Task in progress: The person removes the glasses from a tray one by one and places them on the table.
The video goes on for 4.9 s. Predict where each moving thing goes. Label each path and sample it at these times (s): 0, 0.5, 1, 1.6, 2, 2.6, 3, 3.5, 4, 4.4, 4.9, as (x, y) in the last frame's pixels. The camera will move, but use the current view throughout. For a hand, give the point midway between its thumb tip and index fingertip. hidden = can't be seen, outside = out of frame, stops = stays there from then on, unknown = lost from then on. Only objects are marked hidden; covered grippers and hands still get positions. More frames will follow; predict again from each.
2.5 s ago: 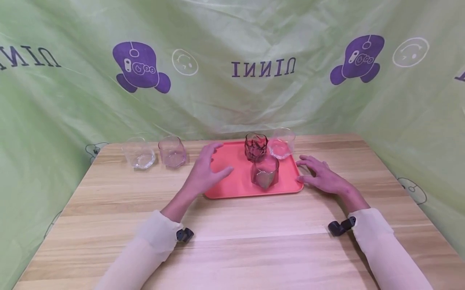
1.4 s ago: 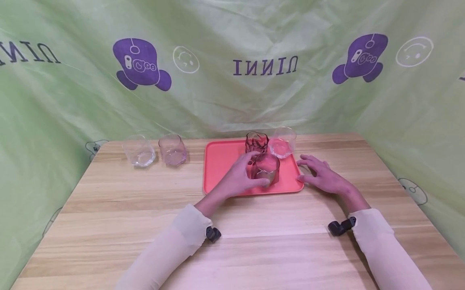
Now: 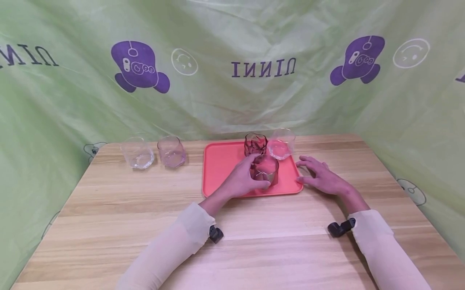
smoky brown glass: (264, 172) (257, 167) (236, 164) (202, 161) (176, 155) (132, 148) (105, 150) (100, 160) (109, 168) (111, 171) (112, 172)
left hand: (267, 168) (261, 166) (238, 162) (203, 159) (175, 152) (128, 144) (101, 147) (94, 158) (102, 164) stops

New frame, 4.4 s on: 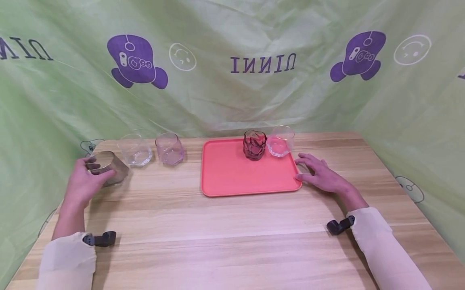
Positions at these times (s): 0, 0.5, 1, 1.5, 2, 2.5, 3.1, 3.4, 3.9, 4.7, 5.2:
left hand: (101, 164) (102, 164) (101, 163) (98, 158) (116, 144) (179, 146) (238, 148) (247, 142) (253, 137) stops

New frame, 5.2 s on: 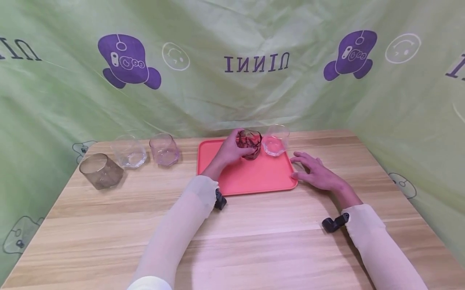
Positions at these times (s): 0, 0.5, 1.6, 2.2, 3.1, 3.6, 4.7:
dark gray faceted glass: (250, 145) (249, 145) (243, 147) (224, 152) (178, 167) (157, 174) (136, 177)
left hand: (249, 139) (248, 139) (243, 142) (223, 147) (176, 164) (152, 172) (129, 174)

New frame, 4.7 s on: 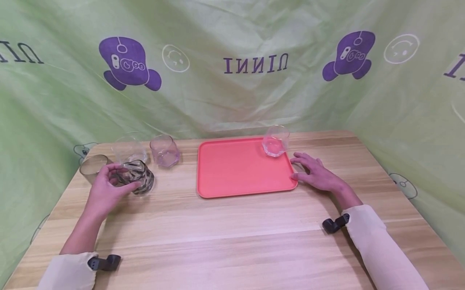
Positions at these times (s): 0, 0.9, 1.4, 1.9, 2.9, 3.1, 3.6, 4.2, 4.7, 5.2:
left hand: (130, 175) (132, 174) (131, 173) (127, 169) (178, 150) (191, 151) (217, 153) (251, 151) (267, 143) (274, 138)

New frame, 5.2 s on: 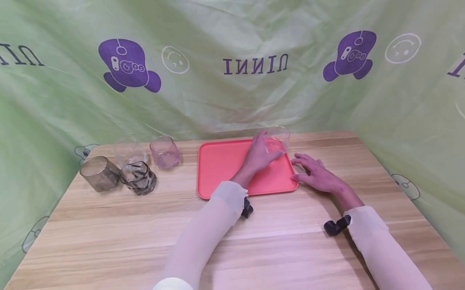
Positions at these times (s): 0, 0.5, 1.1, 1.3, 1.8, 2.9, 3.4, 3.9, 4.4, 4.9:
clear faceted glass: (276, 142) (276, 142) (275, 143) (274, 143) (269, 142) (221, 148) (202, 154) (185, 162) (179, 168) (179, 169)
left hand: (275, 139) (277, 139) (275, 141) (274, 141) (268, 140) (220, 148) (199, 156) (181, 164) (175, 167) (174, 169)

